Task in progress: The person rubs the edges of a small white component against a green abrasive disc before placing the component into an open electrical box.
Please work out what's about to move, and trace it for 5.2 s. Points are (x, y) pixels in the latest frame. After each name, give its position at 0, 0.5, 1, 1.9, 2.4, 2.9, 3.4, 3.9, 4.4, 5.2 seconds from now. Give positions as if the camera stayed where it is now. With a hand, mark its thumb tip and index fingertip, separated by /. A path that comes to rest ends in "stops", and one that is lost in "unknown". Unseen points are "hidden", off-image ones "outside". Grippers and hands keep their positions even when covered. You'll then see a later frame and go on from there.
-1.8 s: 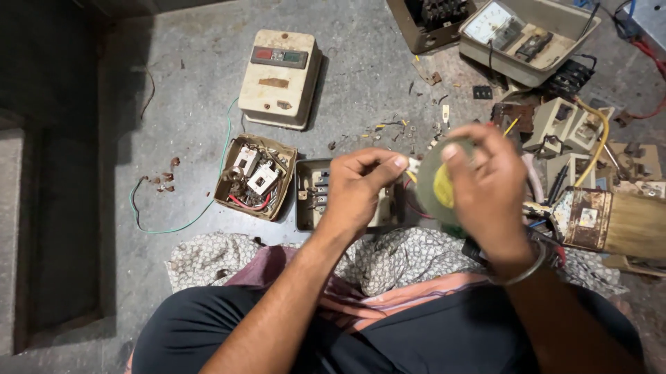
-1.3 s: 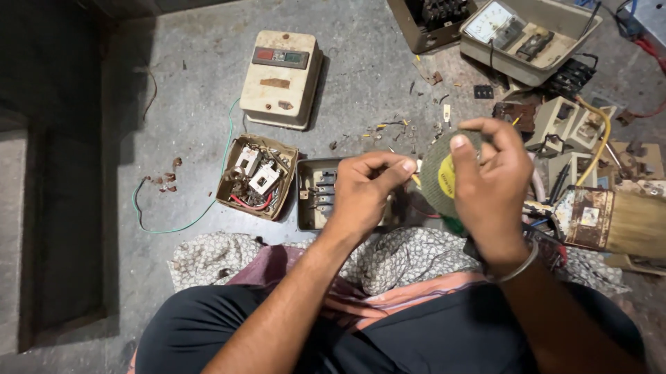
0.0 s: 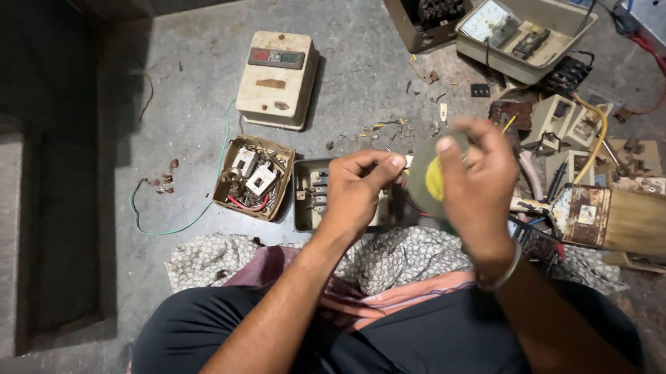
green abrasive disc with yellow label: (441, 177) (427, 198) (435, 195) (430, 198) (428, 199) (424, 201) (424, 199) (420, 198) (445, 187) (439, 183)
right hand: (443, 143)/(454, 125) (422, 166)/(440, 148) (432, 159)/(449, 140) (425, 165)/(443, 148) (422, 171)/(436, 156) (414, 170)/(429, 153) (415, 174)/(428, 157) (422, 164)/(436, 148) (450, 157)/(468, 140) (437, 154)/(451, 139)

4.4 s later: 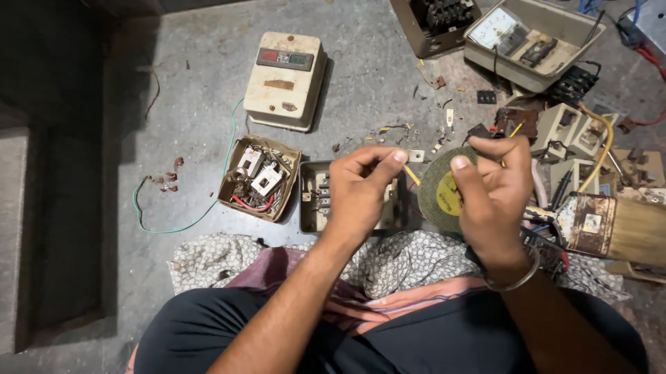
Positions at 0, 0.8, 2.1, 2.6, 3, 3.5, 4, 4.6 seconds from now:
green abrasive disc with yellow label: (454, 190) (447, 186) (430, 206) (438, 196) (434, 196) (436, 197) (459, 186) (458, 176)
small white component: (415, 156) (418, 166) (421, 164) (412, 163) (413, 160) (415, 158) (411, 156) (421, 171)
left hand: (403, 155)/(406, 157) (414, 166)/(417, 170) (410, 163)/(415, 163) (401, 160)/(406, 162) (400, 160)/(405, 161) (402, 161)/(406, 162) (399, 157)/(401, 157) (410, 171)/(413, 176)
right hand: (459, 161)/(478, 144) (446, 157)/(460, 143) (422, 187)/(431, 167) (440, 164)/(456, 148) (434, 167)/(447, 152) (434, 170)/(445, 154) (464, 155)/(480, 143) (462, 146)/(480, 134)

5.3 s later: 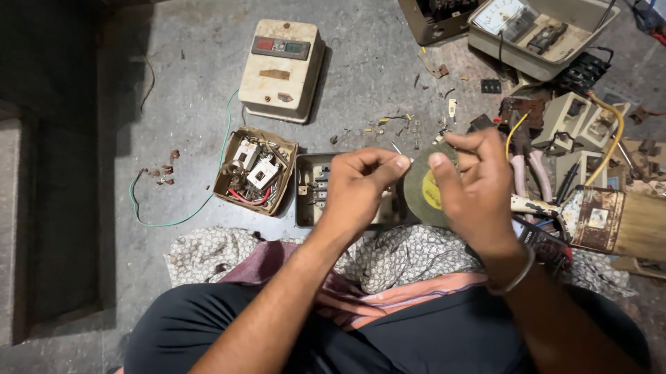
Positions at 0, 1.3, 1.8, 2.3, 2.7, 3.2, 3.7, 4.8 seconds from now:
green abrasive disc with yellow label: (437, 187) (445, 196) (459, 169) (444, 178) (444, 173) (445, 173) (456, 159) (441, 185)
small white component: (411, 161) (414, 166) (411, 158) (410, 157) (411, 159) (410, 160) (412, 159) (428, 164)
left hand: (406, 158)/(411, 162) (402, 161)/(407, 166) (399, 156)/(400, 161) (399, 157)/(402, 162) (400, 160)/(405, 164) (399, 159)/(402, 162) (398, 158)/(404, 163) (422, 167)/(420, 177)
right hand: (437, 161)/(452, 145) (435, 175)/(438, 159) (467, 137)/(462, 124) (443, 154)/(448, 137) (447, 143)/(450, 130) (448, 144)/(449, 132) (467, 127)/(473, 119) (443, 142)/(438, 139)

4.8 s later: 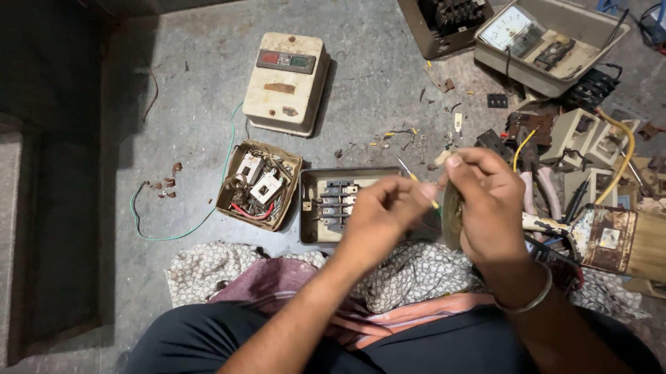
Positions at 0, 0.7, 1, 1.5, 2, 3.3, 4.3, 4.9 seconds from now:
green abrasive disc with yellow label: (452, 206) (415, 205) (403, 191) (396, 191) (402, 197) (412, 194) (410, 199) (402, 228)
small white component: (439, 185) (412, 182) (409, 175) (396, 176) hidden hidden hidden hidden
left hand: (433, 188)/(430, 197) (388, 181)/(391, 190) (381, 173)/(399, 164) (355, 171)/(399, 146) (367, 172)/(414, 150) (376, 181)/(423, 161) (356, 185)/(425, 188) (337, 172)/(438, 187)
right hand: (455, 162)/(449, 158) (419, 182)/(421, 172) (417, 183)/(419, 165) (399, 182)/(400, 165) (409, 183)/(412, 177) (399, 205)/(409, 207) (388, 229)/(395, 222) (413, 222)/(411, 206)

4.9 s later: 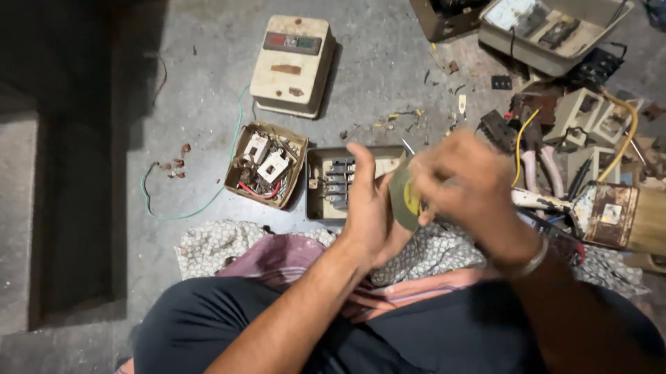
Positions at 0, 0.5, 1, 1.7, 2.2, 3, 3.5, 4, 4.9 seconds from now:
green abrasive disc with yellow label: (408, 194) (406, 193) (402, 195) (403, 186) (412, 178) (411, 181) (407, 178) (408, 178) (407, 162)
small white component: hidden hidden hidden hidden hidden hidden (445, 141) (440, 145) (435, 155)
left hand: (345, 139)/(444, 154) (348, 145)/(441, 161) (350, 142)/(444, 161) (345, 152)/(429, 167) (352, 151)/(432, 164) (353, 130)/(440, 151) (371, 128)/(433, 151) (384, 140)/(432, 155) (415, 157)/(408, 149)
right hand: (418, 190)/(417, 172) (416, 188)/(419, 182) (403, 193)/(410, 185) (394, 202)/(399, 190) (396, 202)/(399, 195) (483, 122)/(479, 115) (455, 149)/(456, 130) (447, 155)/(449, 136) (443, 156)/(441, 146)

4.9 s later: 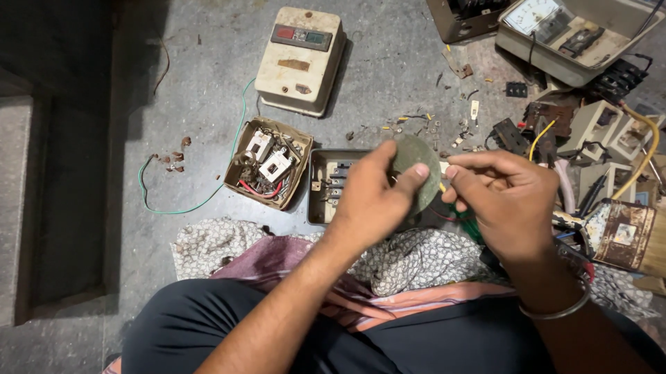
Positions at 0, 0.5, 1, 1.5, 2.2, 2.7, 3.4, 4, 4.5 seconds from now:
green abrasive disc with yellow label: (415, 175) (421, 180) (382, 158) (423, 197) (462, 153) (468, 177) (497, 162) (439, 175) (451, 167)
small white component: (444, 168) (443, 163) (440, 165) (435, 172) (419, 149) (429, 162) (431, 154) (418, 151) (419, 159)
left hand: (424, 170)/(417, 161) (426, 181)/(414, 171) (390, 149)/(376, 143) (421, 168)/(431, 170) (414, 161)/(416, 165) (425, 171)/(421, 181) (422, 164)/(425, 165) (406, 156)/(412, 153) (401, 158)/(411, 159)
right hand: (453, 170)/(451, 159) (450, 167)/(449, 154) (454, 166)/(450, 156) (444, 167)/(444, 158) (492, 142)/(489, 136) (477, 146)/(485, 127) (495, 152)/(503, 128) (428, 193)/(430, 180) (447, 186)/(445, 172)

